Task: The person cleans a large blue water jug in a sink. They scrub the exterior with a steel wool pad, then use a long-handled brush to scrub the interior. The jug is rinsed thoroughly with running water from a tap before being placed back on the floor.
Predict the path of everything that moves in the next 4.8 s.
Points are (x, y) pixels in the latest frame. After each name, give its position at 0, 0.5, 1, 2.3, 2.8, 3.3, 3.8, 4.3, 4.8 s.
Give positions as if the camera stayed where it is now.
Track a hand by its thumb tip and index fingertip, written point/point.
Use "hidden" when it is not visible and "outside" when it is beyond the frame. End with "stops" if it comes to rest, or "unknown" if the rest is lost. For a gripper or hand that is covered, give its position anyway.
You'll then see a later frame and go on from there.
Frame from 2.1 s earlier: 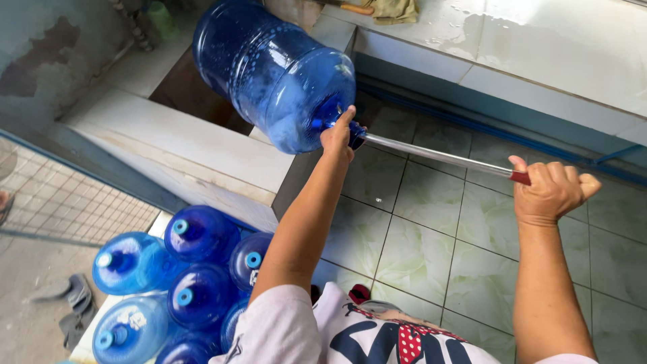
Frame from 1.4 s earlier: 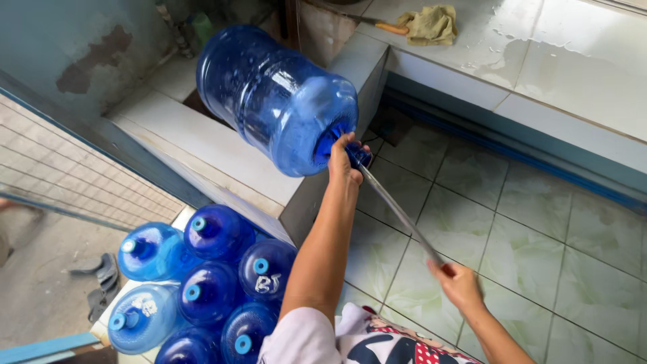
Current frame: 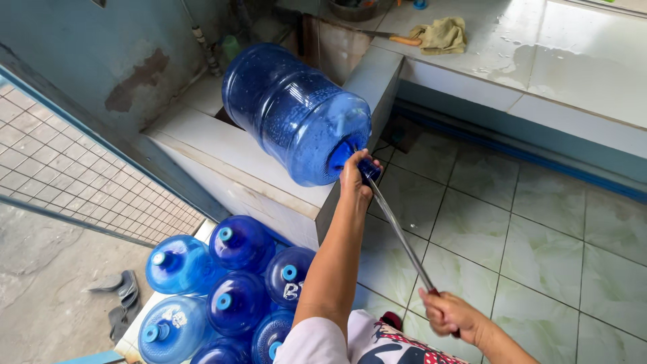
large blue water jug: (296, 114) (290, 110) (295, 109) (299, 104) (306, 98) (317, 95) (298, 113) (301, 97) (335, 82)
long metal brush with red handle: (388, 212) (399, 189) (402, 200) (402, 202) (397, 192) (422, 189) (410, 195) (403, 193) (413, 192)
left hand: (364, 147)/(364, 149) (359, 134)/(360, 139) (356, 126)/(360, 133) (342, 118)/(350, 122) (349, 115)/(356, 124) (354, 120)/(360, 127) (345, 119)/(354, 128) (359, 112)/(364, 124) (386, 113)/(388, 124)
right hand: (433, 270)/(442, 282) (463, 266)/(472, 275) (471, 294)/(486, 313) (474, 278)/(483, 277) (469, 275)/(472, 276) (502, 274)/(509, 271) (486, 278)/(495, 279) (465, 291)/(468, 298) (478, 289)/(483, 293)

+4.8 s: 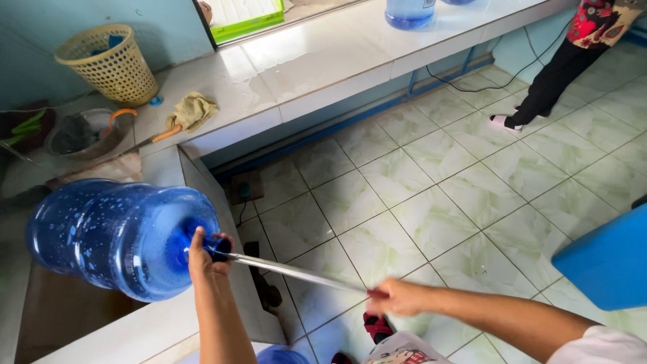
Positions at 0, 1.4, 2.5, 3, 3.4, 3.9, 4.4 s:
large blue water jug: (126, 238) (167, 229) (149, 249) (153, 249) (140, 265) (137, 251) (130, 251)
long metal brush with red handle: (273, 266) (227, 244) (273, 277) (260, 273) (262, 263) (265, 267) (268, 255)
left hand: (201, 225)/(211, 231) (252, 231)/(257, 232) (248, 256)/(253, 255) (238, 266)/(249, 256) (235, 249)/(241, 252) (226, 244)/(232, 246) (219, 238)/(224, 241)
right hand: (371, 291)/(377, 289) (323, 273)/(329, 266) (340, 305)/(351, 301) (332, 313)/(343, 315) (339, 267)/(347, 266) (343, 293)/(358, 295) (348, 247)/(356, 242)

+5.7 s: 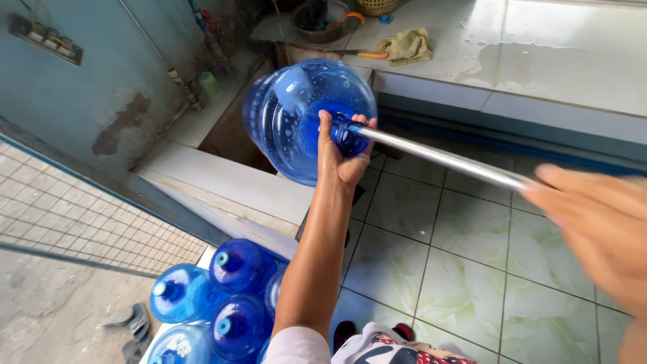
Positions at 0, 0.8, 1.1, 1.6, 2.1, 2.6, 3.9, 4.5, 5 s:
large blue water jug: (308, 121) (299, 147) (319, 139) (317, 138) (319, 140) (326, 144) (475, 154) (378, 144) (360, 148)
long metal brush with red handle: (420, 151) (352, 155) (344, 189) (347, 150) (327, 139) (354, 166) (441, 162) (415, 165) (406, 165)
left hand: (321, 114)/(352, 120) (345, 161)/(315, 140) (351, 159)/(341, 144) (351, 156)/(336, 143) (341, 147)/(334, 141) (360, 179)/(337, 145) (486, 160)/(471, 136) (420, 160)/(408, 145) (412, 159)/(399, 136)
right hand: (530, 205)/(508, 183) (330, 140)/(337, 164) (335, 205)/(351, 205) (311, 131)/(324, 151) (277, 114)/(314, 153) (312, 177)/(339, 186) (397, 185)/(414, 183) (423, 136)/(422, 181) (419, 135)/(417, 176)

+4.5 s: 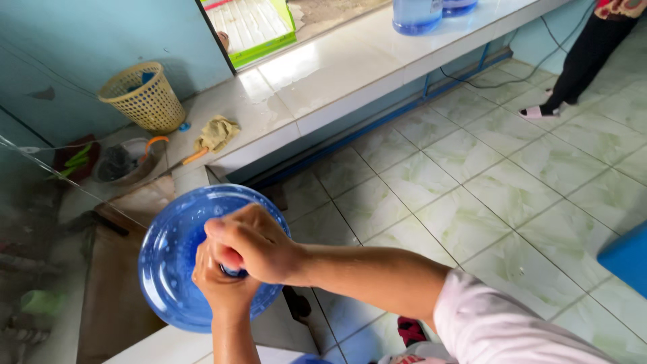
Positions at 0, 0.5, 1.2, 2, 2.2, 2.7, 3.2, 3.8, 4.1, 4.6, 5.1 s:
large blue water jug: (210, 255) (197, 268) (180, 264) (175, 267) (183, 268) (184, 263) (187, 268) (186, 270) (185, 274) (183, 268) (188, 274)
long metal brush with red handle: (231, 258) (225, 262) (203, 255) (198, 263) (216, 277) (215, 277) (207, 287) (196, 299) (191, 306) (190, 308) (203, 291)
left hand: (253, 243)/(236, 239) (248, 246)/(223, 237) (246, 251)/(217, 249) (237, 264)/(214, 252) (239, 260)/(217, 251) (242, 258)/(217, 251) (234, 262)/(215, 257) (221, 260)/(210, 256) (233, 271)/(211, 267) (232, 266)/(214, 266) (241, 274)/(217, 268)
right hand: (219, 236)/(247, 264) (215, 237)/(242, 262) (190, 231)/(221, 258) (188, 236)/(216, 266) (225, 276)/(244, 297) (226, 268)/(243, 288) (199, 280)/(224, 301) (185, 306)/(215, 319) (169, 273)/(206, 295) (176, 290)/(209, 309) (190, 265)/(222, 291)

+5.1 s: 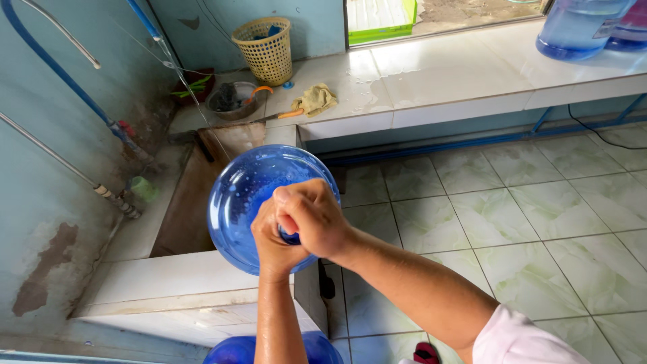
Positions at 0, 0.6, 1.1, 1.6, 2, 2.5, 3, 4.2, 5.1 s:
large blue water jug: (273, 207) (274, 202) (270, 203) (271, 207) (281, 212) (310, 204) (265, 180) (225, 137) (233, 165)
long metal brush with red handle: (289, 222) (293, 217) (294, 212) (343, 200) (368, 218) (370, 218) (366, 224) (352, 169) (298, 127)
left hand: (313, 222)/(296, 210) (316, 218)/(301, 199) (316, 221)/(302, 202) (344, 219)/(331, 195) (360, 229)/(353, 205) (402, 251)/(412, 233) (351, 212)/(354, 198) (245, 115)/(230, 112) (231, 147)/(224, 148)
right hand: (286, 197)/(302, 229) (290, 198)/(305, 226) (290, 200)/(301, 223) (370, 170)/(362, 204) (418, 221)/(394, 239) (434, 279)/(436, 257) (440, 294)/(442, 306) (358, 180)/(359, 188) (229, 153)/(229, 154)

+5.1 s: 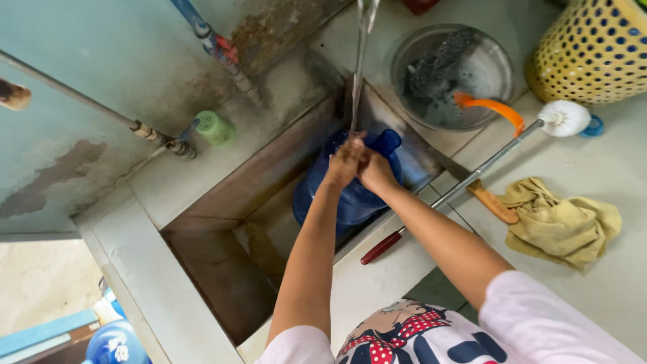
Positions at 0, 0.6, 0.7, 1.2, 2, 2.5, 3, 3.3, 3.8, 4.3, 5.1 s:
large blue water jug: (344, 180) (333, 168) (338, 171) (338, 170) (233, 216) (256, 190) (260, 160) (247, 158) (240, 161) (204, 170) (183, 221)
left hand: (366, 144)/(359, 130) (364, 142)/(344, 121) (367, 147)/(345, 125) (362, 139)/(344, 129) (82, 304)/(94, 286) (200, 242)/(227, 219) (247, 198)/(276, 184) (263, 196)/(291, 185) (264, 200)/(290, 192) (267, 198)/(290, 193) (250, 221)/(268, 217)
right hand: (354, 156)/(355, 153) (434, 214)/(439, 201) (419, 189)/(422, 178) (387, 145)/(387, 141) (321, 150)/(328, 142) (248, 192)/(267, 123) (183, 223)/(164, 146) (157, 221)/(101, 174) (148, 267)/(76, 207) (111, 305)/(10, 260) (71, 341)/outside

